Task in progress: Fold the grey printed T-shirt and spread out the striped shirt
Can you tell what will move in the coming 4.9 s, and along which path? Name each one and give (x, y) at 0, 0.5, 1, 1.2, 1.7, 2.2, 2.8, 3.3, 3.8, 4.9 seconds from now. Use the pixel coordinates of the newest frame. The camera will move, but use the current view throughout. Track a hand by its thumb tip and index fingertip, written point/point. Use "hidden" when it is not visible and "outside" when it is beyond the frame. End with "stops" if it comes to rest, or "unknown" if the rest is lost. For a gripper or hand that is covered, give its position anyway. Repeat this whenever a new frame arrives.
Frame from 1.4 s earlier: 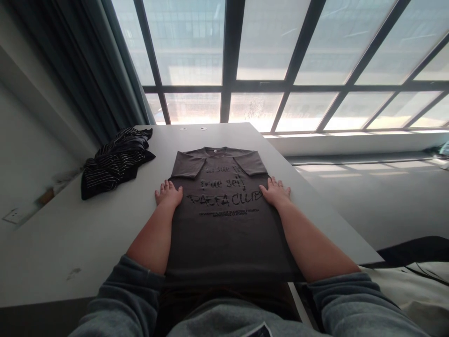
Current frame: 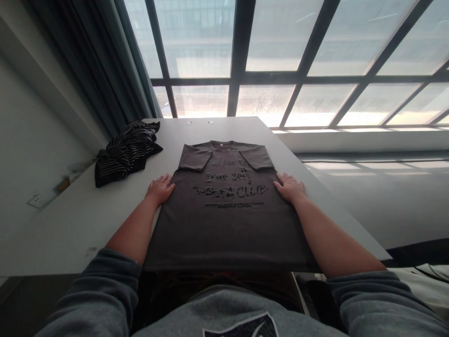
grey printed T-shirt: (229, 198) (229, 198) (229, 198) (223, 190) (223, 189) (225, 191) stops
left hand: (173, 184)/(171, 177) (173, 181)/(171, 175) (179, 173)/(180, 164) (180, 174)/(183, 166) (179, 174)/(182, 167) (183, 173)/(185, 164) (183, 174)/(185, 168) (187, 175)/(189, 168) stops

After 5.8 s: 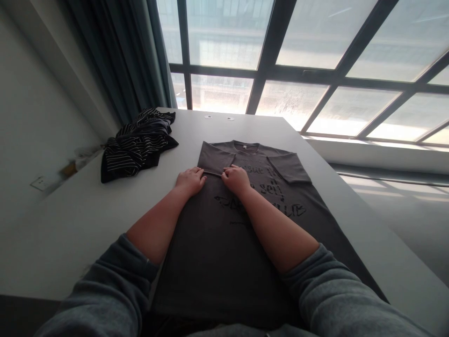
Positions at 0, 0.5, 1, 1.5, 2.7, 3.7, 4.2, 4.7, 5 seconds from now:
left hand: (205, 177)/(204, 171) (209, 181)/(209, 171) (205, 179)/(203, 170) (204, 180)/(203, 171) (237, 172)/(232, 166) (305, 187)/(295, 177) (302, 185)/(295, 175) (303, 182)/(296, 183) (296, 179)/(288, 178)
right hand: (223, 173)/(222, 176) (216, 180)/(214, 175) (223, 174)/(222, 175) (223, 175)/(222, 176) (307, 185)/(300, 179) (317, 185)/(307, 182) stops

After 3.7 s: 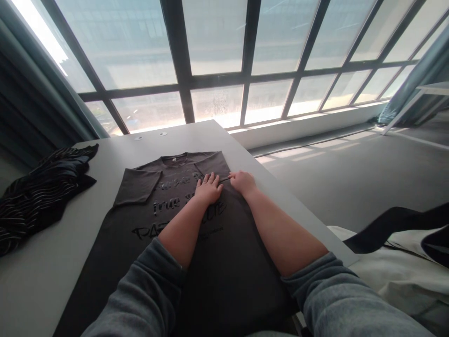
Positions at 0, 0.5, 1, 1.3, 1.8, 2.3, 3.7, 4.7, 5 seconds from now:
left hand: (223, 184)/(218, 176) (220, 183)/(217, 175) (219, 180)/(219, 182) (214, 179)/(212, 179) (214, 178)/(206, 170) (211, 179)/(203, 173) (175, 210)/(173, 197) (136, 250)/(139, 229) (179, 244)/(178, 221)
right hand: (233, 178)/(228, 177) (233, 179)/(227, 177) (233, 179)/(228, 178) (232, 179)/(227, 178) (232, 179)/(227, 177) (232, 180)/(227, 177) (222, 186)/(218, 177) stops

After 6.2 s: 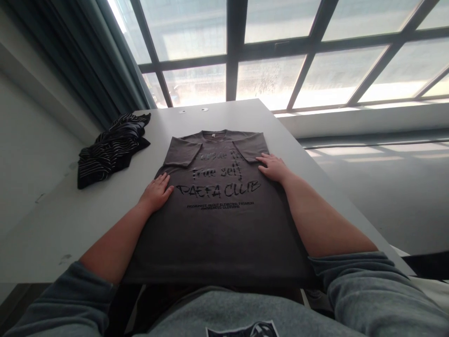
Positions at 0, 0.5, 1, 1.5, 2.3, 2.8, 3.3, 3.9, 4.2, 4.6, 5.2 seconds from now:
right hand: (258, 167)/(256, 157) (195, 230)/(188, 204) (196, 246)/(199, 215) (253, 205)/(258, 189) (246, 179)/(255, 168) (258, 187)/(269, 176) (223, 247)/(222, 216) (203, 260)/(195, 231) (207, 206)/(212, 187) (172, 268)/(172, 232) (169, 242)/(166, 225)

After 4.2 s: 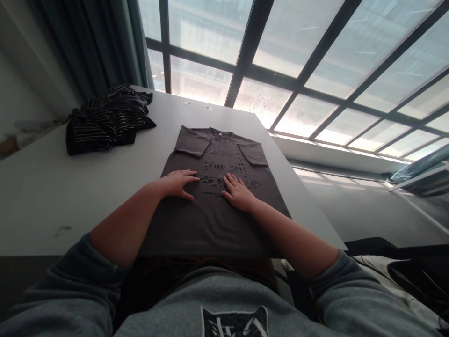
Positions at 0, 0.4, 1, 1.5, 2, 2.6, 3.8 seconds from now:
left hand: (194, 198)/(199, 179) (190, 177)/(190, 171) (196, 187)/(198, 175) (199, 189)/(203, 178) (196, 190)/(201, 179) (227, 212)/(223, 196) (183, 250)/(200, 241)
right hand: (221, 194)/(223, 178) (195, 242)/(191, 212) (199, 217)/(191, 204) (210, 231)/(208, 207) (248, 219)/(251, 203) (243, 208)/(245, 192) (263, 210)/(267, 197)

